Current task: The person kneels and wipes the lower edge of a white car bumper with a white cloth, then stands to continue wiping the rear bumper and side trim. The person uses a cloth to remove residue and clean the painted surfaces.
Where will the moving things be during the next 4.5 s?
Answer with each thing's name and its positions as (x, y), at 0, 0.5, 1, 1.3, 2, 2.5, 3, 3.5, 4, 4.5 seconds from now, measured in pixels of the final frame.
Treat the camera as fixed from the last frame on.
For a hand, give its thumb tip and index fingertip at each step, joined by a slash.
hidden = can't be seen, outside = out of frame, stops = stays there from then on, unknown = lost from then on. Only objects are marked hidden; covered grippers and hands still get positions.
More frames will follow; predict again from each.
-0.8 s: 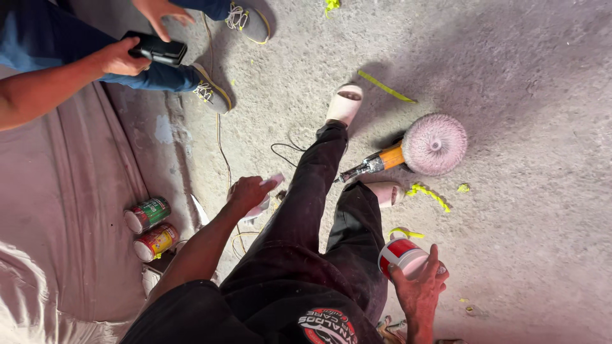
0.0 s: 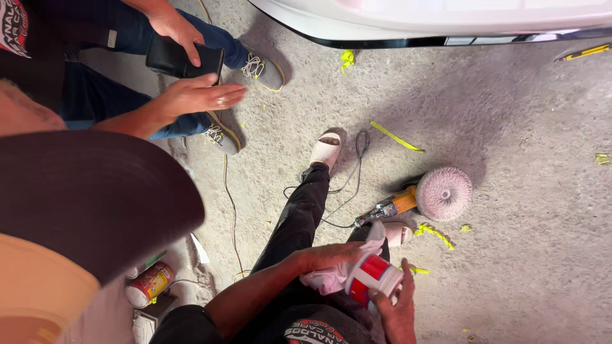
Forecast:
red and white compound tub: (370, 278) (371, 277) (374, 284) (360, 270) (367, 268) (336, 264) (333, 265) (356, 251) (370, 232) (388, 183)
round white plastic lid: (390, 286) (392, 287) (408, 301) (445, 325) (434, 283) (435, 226) (431, 212) (443, 203) stops
pinkish white cloth: (335, 273) (335, 287) (335, 288) (387, 250) (395, 249) (362, 241) (358, 240) (331, 250) (336, 236) (310, 239)
left hand: (359, 251)/(376, 247) (359, 277)/(381, 251) (352, 268)/(371, 269) (340, 240)/(357, 247) (349, 237)/(361, 249) (323, 240)/(333, 246) (314, 242)/(322, 247) (344, 232)/(346, 237) (353, 209)/(361, 225) (316, 229)/(316, 231)
right hand: (374, 293)/(406, 263) (372, 292)/(407, 257) (387, 320)/(423, 269) outside/(449, 295) (465, 292)/(439, 268) (457, 232)/(446, 223) (447, 220)/(439, 218) (396, 268)/(414, 231) (365, 247)/(394, 213) (374, 195)/(397, 172)

